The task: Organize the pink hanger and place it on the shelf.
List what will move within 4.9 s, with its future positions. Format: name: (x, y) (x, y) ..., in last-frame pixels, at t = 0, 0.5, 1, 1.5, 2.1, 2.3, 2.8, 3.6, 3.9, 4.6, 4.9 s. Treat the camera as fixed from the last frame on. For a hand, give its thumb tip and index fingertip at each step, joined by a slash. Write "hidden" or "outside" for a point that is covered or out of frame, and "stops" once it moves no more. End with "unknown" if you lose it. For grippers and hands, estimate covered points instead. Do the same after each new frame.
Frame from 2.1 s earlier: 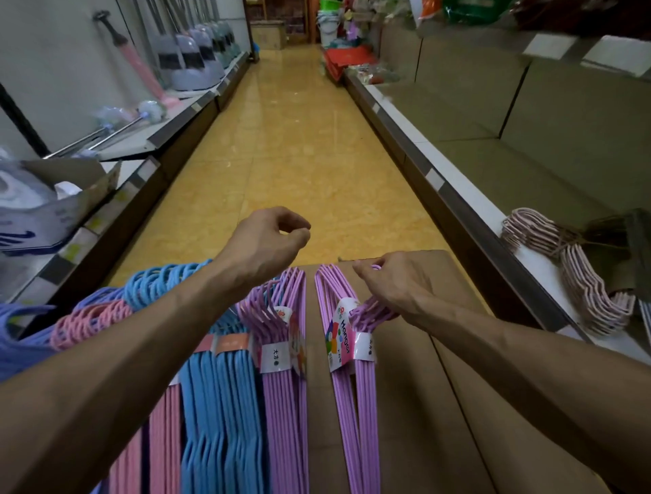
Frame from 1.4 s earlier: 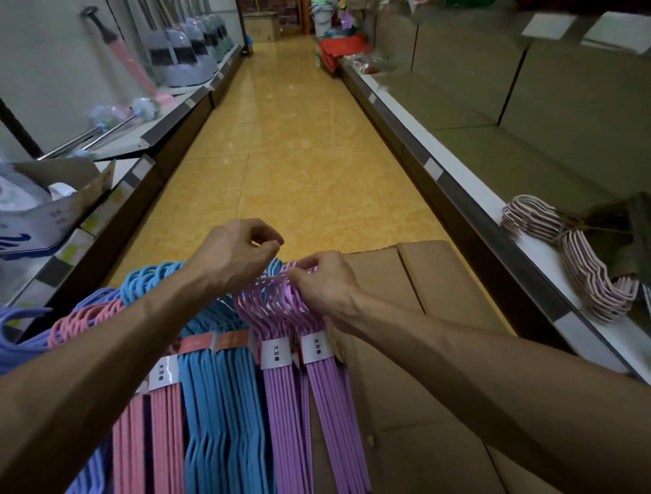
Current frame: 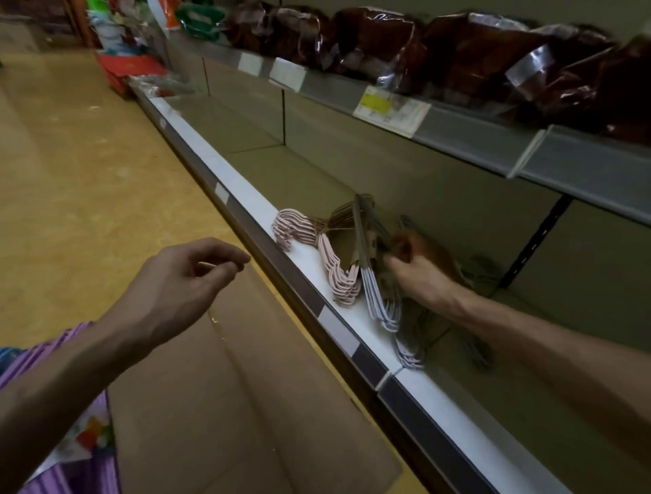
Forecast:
gray wire hanger bundle with label: (448, 267) (447, 279) (448, 266) (301, 278) (90, 342) (64, 345) (93, 345) (62, 417) (78, 423) (70, 437) (85, 451)
left hand: (235, 259)/(252, 255) (312, 262)/(325, 252) (330, 258)/(339, 247) (203, 201)/(212, 216) outside/(14, 232) outside (146, 247)/(153, 235) (76, 340)/(84, 321) (62, 355)/(56, 357) (1, 416)/(26, 348) (11, 384)/(40, 345)
right hand: (384, 255)/(383, 254) (423, 303)/(464, 270) (431, 295)/(461, 251) (306, 331)/(322, 252) (176, 387)/(159, 365) (146, 398)/(128, 370) (161, 388)/(150, 352) (101, 446)/(86, 433) (109, 453)/(103, 439) (81, 483)/(88, 466) (115, 467)/(135, 436)

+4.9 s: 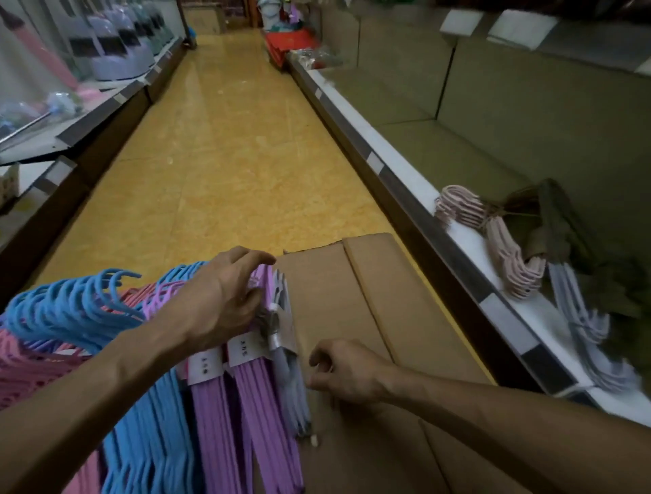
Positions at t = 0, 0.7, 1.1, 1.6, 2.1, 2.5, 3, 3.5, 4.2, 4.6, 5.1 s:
gray wire hanger bundle without label: (563, 263) (563, 263) (572, 258) (591, 254) (462, 226) (402, 225) (390, 251) (375, 294) (307, 331) (299, 342) (321, 357)
left hand: (264, 287)/(271, 264) (516, 221)/(535, 201) (504, 252)/(516, 230) (460, 222)/(457, 206) (426, 151)/(405, 172) (328, 122)/(348, 147) (314, 127)/(352, 156) (317, 154)/(290, 152) (287, 213)/(297, 215) (277, 231)/(288, 231) (367, 194)/(380, 189)
right hand: (302, 375)/(310, 357) (560, 287)/(571, 300) (538, 298)/(576, 310) (589, 313)/(598, 283) (494, 319)/(512, 231) (438, 321)/(448, 233) (430, 267)/(392, 258) (382, 318)/(376, 301) (300, 341)/(304, 329) (288, 347)/(296, 327) (416, 315)/(409, 316)

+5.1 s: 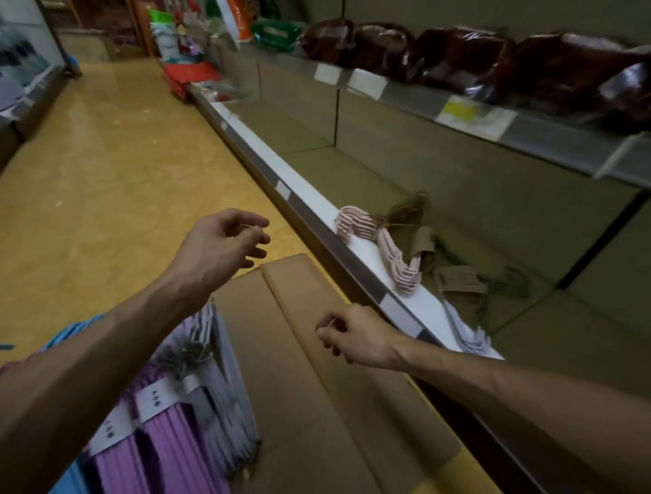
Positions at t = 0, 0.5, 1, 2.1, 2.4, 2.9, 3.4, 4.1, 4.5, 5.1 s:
gray wire hanger bundle with label: (460, 283) (458, 283) (466, 278) (370, 250) (345, 254) (286, 283) (256, 283) (232, 368) (227, 368) (258, 363)
left hand: (255, 227)/(268, 221) (383, 232)/(392, 224) (413, 254)/(423, 246) (320, 193)/(319, 206) (266, 182)/(278, 195) (206, 192)/(230, 205) (192, 212)/(182, 206) (176, 245)/(182, 243) (172, 240)/(182, 232) (273, 217)/(282, 208)
right hand: (318, 327)/(316, 328) (465, 302)/(470, 312) (483, 310)/(484, 318) (421, 287)/(408, 297) (397, 296)/(389, 308) (330, 314)/(312, 314) (278, 326)/(271, 323) (234, 388)/(243, 384) (233, 382)/(240, 383) (345, 345)/(338, 344)

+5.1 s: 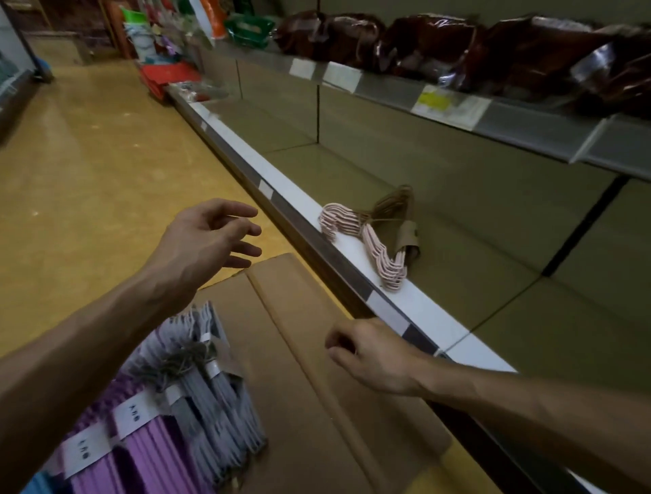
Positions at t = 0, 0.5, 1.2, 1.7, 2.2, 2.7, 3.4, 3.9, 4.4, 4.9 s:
pale pink wire hanger bundle: (378, 234) (377, 226) (389, 230) (360, 218) (295, 233) (263, 245) (312, 279) (300, 273) (271, 306) (230, 340)
left hand: (246, 218)/(256, 208) (300, 219)/(303, 208) (310, 234)/(315, 221) (304, 202)/(288, 222) (241, 213)/(244, 235) (214, 203)/(218, 205) (298, 277)/(302, 257) (276, 254)/(289, 199) (160, 223)/(172, 207) (118, 231)/(131, 218)
right hand: (330, 346)/(322, 345) (369, 246)/(378, 236) (392, 251)/(389, 242) (391, 247)/(379, 231) (320, 278)/(305, 252) (293, 281)/(290, 242) (338, 309)/(293, 221) (304, 297)/(307, 247) (252, 319)/(290, 278) (216, 355)/(243, 319)

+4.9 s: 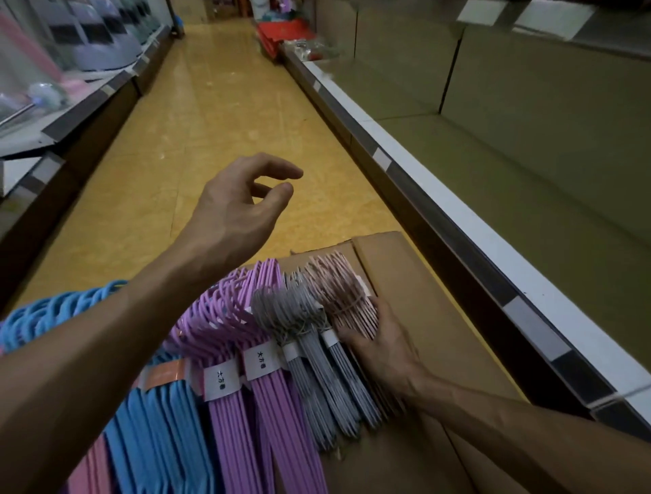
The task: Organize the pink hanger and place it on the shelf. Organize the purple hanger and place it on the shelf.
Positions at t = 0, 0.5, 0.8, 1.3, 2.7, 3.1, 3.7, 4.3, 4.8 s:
pale pink wire hanger bundle: (354, 314) (354, 317) (354, 326) (357, 354) (378, 322) (378, 308) (382, 237) (281, 19) hidden
left hand: (289, 180)/(302, 168) (269, 176)/(284, 163) (224, 185)/(242, 169) outside/(30, 237) (387, 240)/(370, 229) (387, 233)/(373, 224) (289, 192)/(253, 174) outside unknown
right hand: (339, 326)/(363, 295) (346, 328)/(357, 302) (352, 346)/(360, 319) outside/(224, 449) (352, 326)/(386, 298) (379, 318)/(394, 294) (410, 259)/(400, 231) (347, 131)/(332, 105) unknown

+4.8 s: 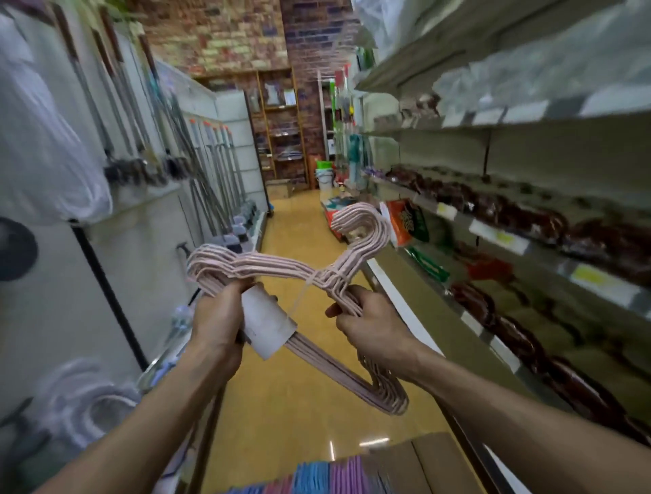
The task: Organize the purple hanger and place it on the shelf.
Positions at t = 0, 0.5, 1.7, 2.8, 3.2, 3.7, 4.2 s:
pale pink wire hanger bundle: (305, 297) outside hidden hidden hidden hidden hidden
left hand: (254, 279)/(257, 282) outside unknown
right hand: (340, 317)/(328, 309) outside unknown

